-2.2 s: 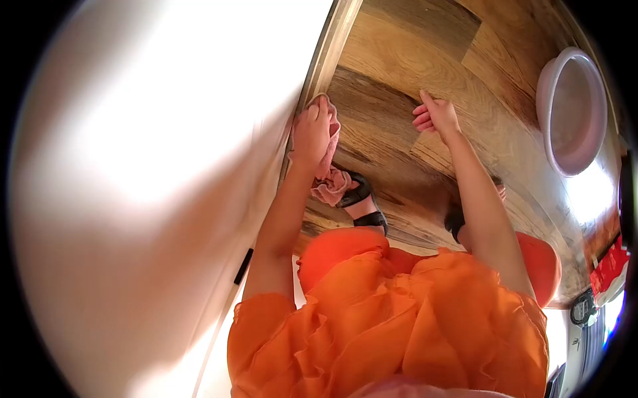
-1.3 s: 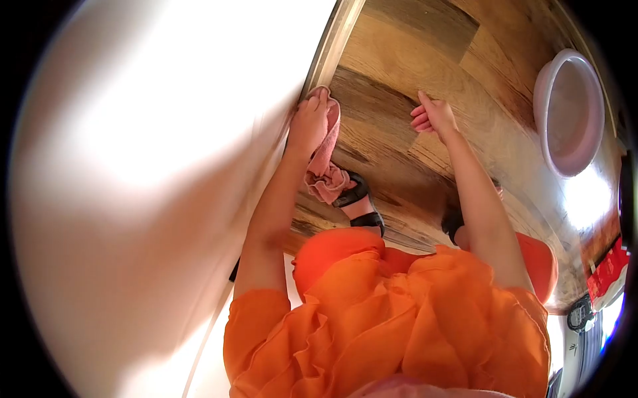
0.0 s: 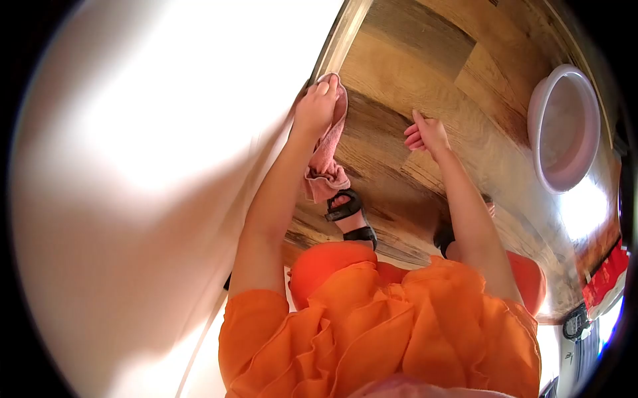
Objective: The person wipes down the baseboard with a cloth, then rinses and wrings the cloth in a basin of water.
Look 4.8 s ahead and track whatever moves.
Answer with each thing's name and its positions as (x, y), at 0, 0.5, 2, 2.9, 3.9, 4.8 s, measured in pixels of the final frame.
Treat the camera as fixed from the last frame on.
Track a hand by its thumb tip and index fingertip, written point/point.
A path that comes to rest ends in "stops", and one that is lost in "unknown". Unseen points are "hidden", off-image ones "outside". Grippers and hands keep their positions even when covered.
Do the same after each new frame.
pink cleaning cloth: (328, 145) (322, 167) (325, 167) (330, 149) stops
left hand: (336, 91)/(333, 76) (305, 161)/(307, 141) (318, 128)/(323, 110) (321, 98)/(314, 109) (314, 115)/(312, 128) (317, 105)/(320, 120)

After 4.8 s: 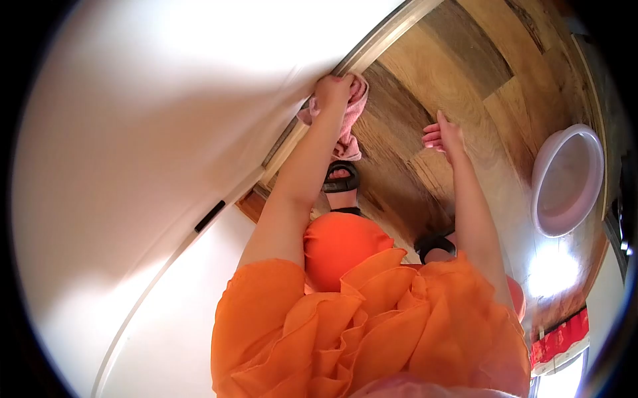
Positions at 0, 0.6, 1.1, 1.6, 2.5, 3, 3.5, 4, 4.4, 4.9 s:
pink cleaning cloth: (349, 117) (342, 124) (350, 116) (351, 114) (349, 115) (324, 110) (306, 156) (300, 154) (309, 127) (332, 122)
left hand: (352, 75)/(348, 90) (334, 97)/(327, 106) (352, 79)/(349, 94) (351, 72)/(349, 81) (349, 84)/(338, 92) (367, 77)/(357, 73) (297, 159)/(296, 142) (315, 155)/(311, 147) (320, 119)/(312, 114) (335, 93)/(328, 95)

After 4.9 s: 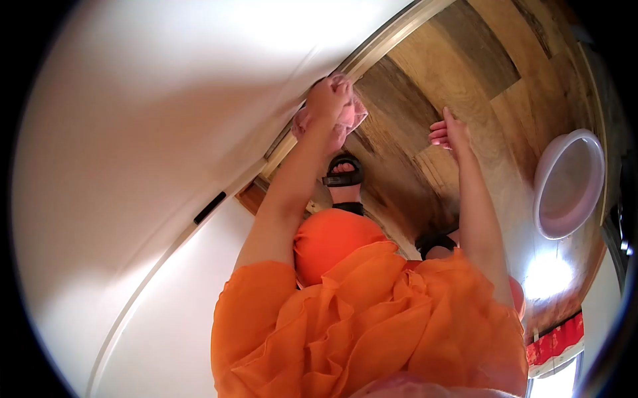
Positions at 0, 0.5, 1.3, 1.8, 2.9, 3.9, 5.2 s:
pink cleaning cloth: (339, 114) (332, 123) (335, 121) (334, 119) (344, 113) (356, 106) (364, 114)
left hand: (343, 85)/(336, 88) (316, 106)/(310, 114) (332, 96)/(325, 100) (338, 87)/(328, 89) (357, 72)/(351, 74) (361, 66)/(353, 69) (322, 184)/(322, 176)
right hand: (445, 107)/(432, 128) (445, 104)/(432, 125) (444, 105)/(432, 128) (444, 106)/(432, 128) (444, 105)/(431, 128) (443, 106)/(432, 129) (356, 78)/(364, 58)

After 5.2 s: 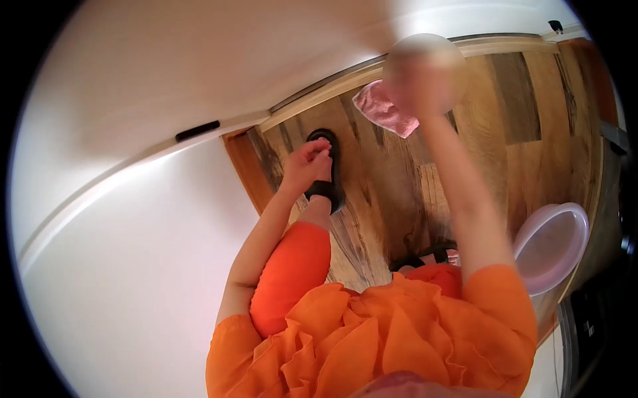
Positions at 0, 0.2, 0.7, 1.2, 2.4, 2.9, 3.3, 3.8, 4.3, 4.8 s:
pink cleaning cloth: (395, 103) (397, 105) (400, 99) (418, 95) (428, 95) (434, 97) (446, 96) (430, 90) (439, 95) (431, 88)
left hand: (325, 152)/(327, 145) (332, 195)/(334, 184) (320, 167)/(313, 161) (313, 162)/(302, 153) stops
right hand: (403, 68)/(418, 55) (421, 70)/(413, 63) (402, 61)/(414, 51) (380, 81)/(385, 83) (387, 87)/(384, 85) (409, 75)/(404, 69) (419, 69)/(417, 67) (382, 79)/(376, 75) (404, 70)/(402, 67) (384, 70)/(382, 69)

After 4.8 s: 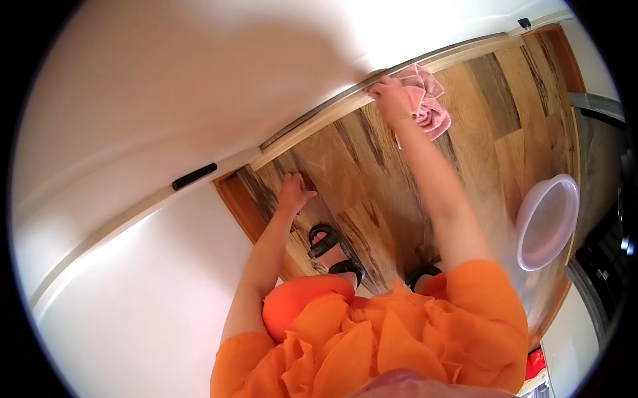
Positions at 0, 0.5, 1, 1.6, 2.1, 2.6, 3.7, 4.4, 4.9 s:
pink cleaning cloth: (423, 102) (429, 107) (407, 111) (416, 105) (416, 103) (406, 100) (369, 127) (368, 115) (351, 117)
left hand: (313, 194)/(299, 187) (312, 196)/(298, 189) (313, 194)/(300, 188) (314, 224)/(306, 209) (307, 268)/(295, 254) (313, 267)/(305, 254) (317, 269)/(308, 253) (316, 274)/(306, 256) (308, 274)/(298, 256)
right hand: (377, 91)/(374, 91) (401, 77)/(397, 78) (356, 111)/(357, 109) (380, 93)/(377, 91) (368, 95)/(368, 93) (365, 111)/(353, 103) (314, 143)/(308, 134) (323, 137)/(318, 133) (318, 148)/(308, 142)

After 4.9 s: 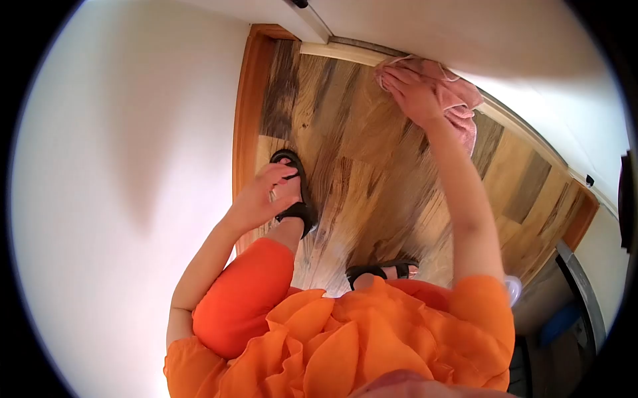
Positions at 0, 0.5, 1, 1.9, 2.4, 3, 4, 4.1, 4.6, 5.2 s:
pink cleaning cloth: (447, 98) (418, 85) (437, 100) (367, 77) (378, 84) (369, 80) (338, 81) (346, 83) (382, 89) (424, 105)
left hand: (292, 201)/(292, 173) (316, 191)/(316, 164) (426, 109)/(425, 85) (359, 68)/(347, 52) (370, 68)/(366, 55) (351, 69)/(344, 47) (319, 76)/(316, 56) (335, 79)/(329, 63) (377, 87)/(384, 67) (428, 103)/(446, 84)
right hand: (392, 89)/(387, 76) (358, 82)/(351, 67) (438, 136)/(437, 123) (392, 213)/(396, 198) (402, 219)/(407, 205) (398, 212)/(404, 196) (407, 212)/(412, 196) (400, 215)/(405, 200) (409, 209)/(416, 195) (491, 192)/(506, 193)

